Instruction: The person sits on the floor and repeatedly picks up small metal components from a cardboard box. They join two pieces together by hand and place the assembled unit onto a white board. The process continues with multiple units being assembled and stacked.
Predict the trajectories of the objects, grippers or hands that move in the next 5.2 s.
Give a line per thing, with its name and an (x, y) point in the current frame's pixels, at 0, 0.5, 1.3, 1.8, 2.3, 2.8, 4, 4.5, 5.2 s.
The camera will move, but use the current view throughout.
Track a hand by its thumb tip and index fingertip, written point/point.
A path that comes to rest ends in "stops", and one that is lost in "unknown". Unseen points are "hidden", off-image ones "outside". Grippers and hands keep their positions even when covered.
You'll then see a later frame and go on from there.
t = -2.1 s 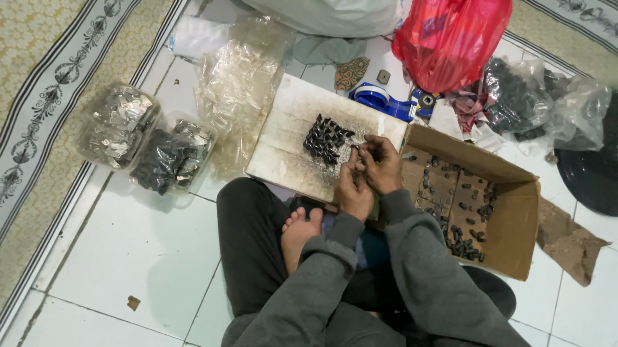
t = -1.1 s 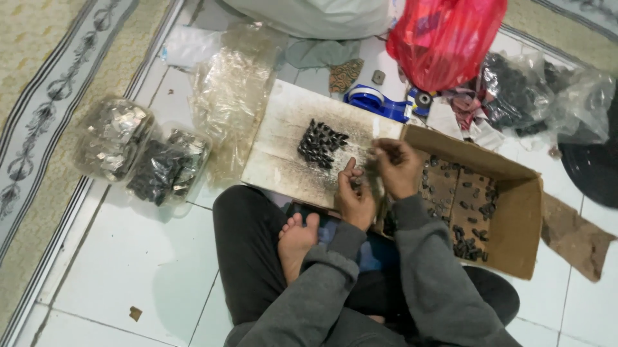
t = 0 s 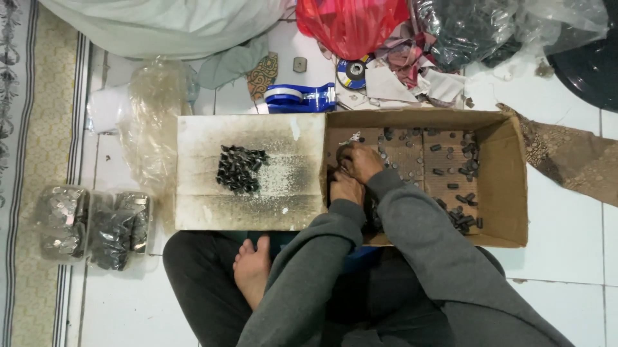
small dark metal cylinder: hidden (375, 145) (344, 195) (303, 210) (300, 212) (297, 216) (294, 214) (305, 210) (256, 189)
small metal disc: hidden (349, 163) (312, 194) (304, 202) (295, 209) (294, 212) (291, 213) (295, 213) (254, 189)
left hand: (353, 186)/(350, 194) (357, 181)/(354, 173) (310, 200)/(312, 190) (299, 207)/(296, 198) (293, 215)/(289, 207) (293, 216)/(290, 209) (290, 217)/(287, 207) (297, 218)/(293, 210) (254, 216)/(254, 209)
right hand: (344, 161)/(342, 157) (376, 148)/(375, 141) (346, 197)/(349, 190) (303, 212)/(309, 203) (303, 214)/(305, 208) (303, 219)/(301, 213) (296, 219)/(299, 208) (306, 210)/(307, 206) (267, 187)/(265, 181)

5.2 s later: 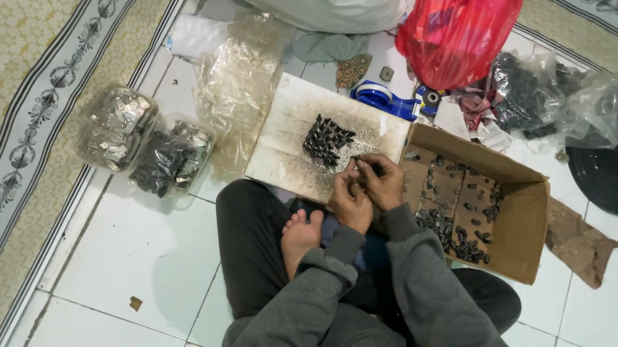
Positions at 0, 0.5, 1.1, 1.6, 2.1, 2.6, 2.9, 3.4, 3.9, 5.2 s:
small dark metal cylinder: (355, 159) (341, 151) (342, 148) hidden hidden hidden hidden hidden hidden hidden
small metal disc: (353, 159) (340, 152) (341, 149) hidden hidden hidden hidden hidden hidden hidden
small dark metal cylinder: hidden hidden hidden hidden hidden hidden hidden (463, 196) (406, 199) (394, 202)
small metal disc: hidden hidden hidden hidden hidden hidden hidden (439, 198) (403, 199) (390, 204)
left hand: (348, 182)/(354, 175) (352, 182)/(354, 164) (362, 193)/(363, 182) (395, 208)/(403, 202) (429, 210)/(429, 201) (442, 214)/(443, 205) (445, 204)/(448, 196) (433, 201)/(433, 194) (396, 198)/(397, 192) (388, 204)/(387, 195)
right hand: (359, 161)/(360, 156) (354, 155)/(351, 148) (374, 162)/(372, 156) (463, 208)/(465, 205) (496, 201)/(495, 198) (465, 197)/(463, 192) (456, 205)/(457, 202) (460, 195)/(463, 195) (409, 199)/(412, 194) (393, 204)/(395, 194)

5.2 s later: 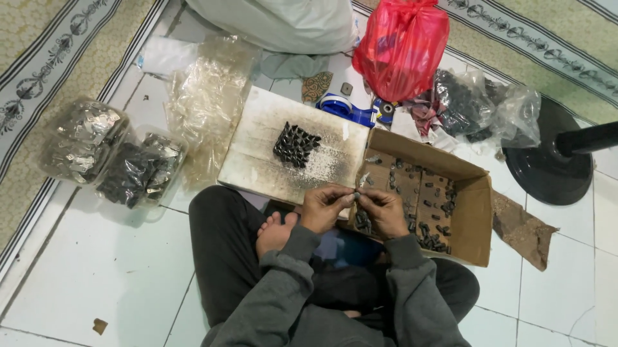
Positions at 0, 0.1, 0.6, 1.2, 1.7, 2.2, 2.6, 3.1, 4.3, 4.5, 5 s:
small dark metal cylinder: (358, 195) (358, 194) (346, 188) (317, 152) (313, 148) (313, 151) hidden hidden hidden hidden hidden
small metal disc: (354, 195) (354, 194) (343, 188) (315, 152) (312, 149) (312, 152) hidden hidden hidden hidden hidden
small dark metal cylinder: hidden hidden hidden hidden hidden hidden hidden (441, 196) (410, 177) (386, 183) (366, 193)
small metal disc: hidden hidden hidden hidden hidden hidden hidden hidden (389, 178) (379, 182) (362, 191)
left hand: (353, 195)/(351, 187) (352, 195)/(351, 187) (342, 193)/(340, 188) (314, 182)/(324, 165) (317, 177)/(325, 172) (350, 194)/(352, 191) (396, 206)/(397, 202) (428, 185)/(428, 183) (385, 180)/(382, 177) (376, 186)/(372, 182) (359, 192)/(355, 188)
right hand: (358, 197)/(359, 189) (356, 197)/(357, 189) (348, 191)/(347, 186) (327, 163)/(331, 156) (324, 160)/(330, 156) (369, 173)/(376, 167) (448, 197)/(451, 196) (440, 199)/(440, 198) (405, 180)/(410, 178) (385, 186)/(389, 182) (367, 197)/(368, 194)

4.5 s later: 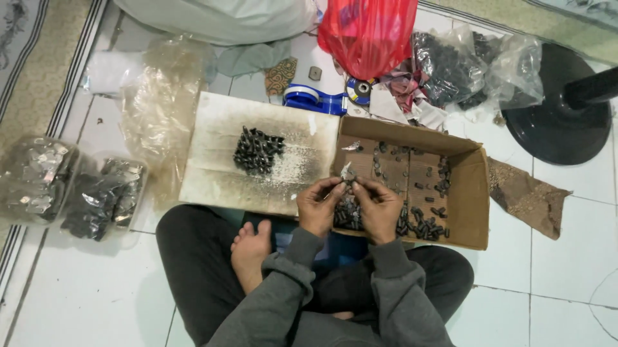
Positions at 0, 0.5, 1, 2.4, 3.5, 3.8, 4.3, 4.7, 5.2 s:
small dark metal cylinder: (353, 181) (330, 197) (318, 196) (272, 170) (269, 162) hidden hidden hidden hidden
small metal disc: (346, 181) (323, 196) (317, 193) (270, 171) (268, 163) hidden hidden hidden hidden
left hand: (344, 185)/(339, 180) (322, 197)/(318, 192) (316, 193)/(315, 187) (276, 198)/(280, 195) (307, 203)/(305, 193) (340, 205)/(344, 198) (379, 196)/(380, 193) (389, 202)/(389, 198) (387, 190)/(383, 185)
right hand: (353, 184)/(358, 179) (333, 200)/(334, 196) (323, 201)/(324, 191) (283, 172)/(281, 164) (321, 182)/(324, 174) (415, 182)/(421, 176) (410, 186)/(411, 184) (395, 189)/(396, 182) (409, 173)/(415, 172)

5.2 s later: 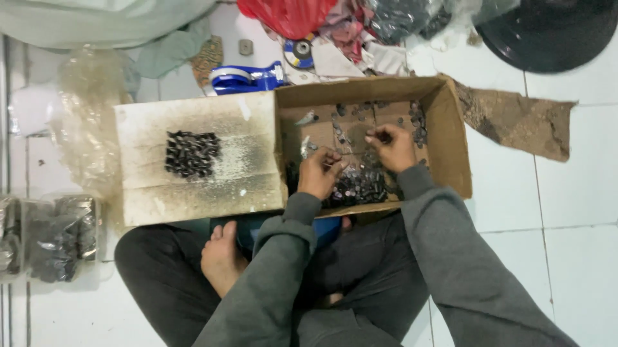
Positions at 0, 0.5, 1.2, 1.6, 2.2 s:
small dark metal cylinder: (370, 136) (301, 167) (247, 191) (245, 196) (247, 182)
small metal disc: (343, 160) (288, 177) (233, 200) (234, 203) (237, 187)
left hand: (342, 162)/(337, 158) (284, 179)/(282, 174) (236, 204)/(230, 197) (236, 209)/(230, 202) (236, 191)/(230, 186)
right hand: (368, 136)/(374, 132) (301, 170)/(304, 161) (249, 194)/(248, 187) (249, 197)/(242, 192) (248, 183)/(249, 176)

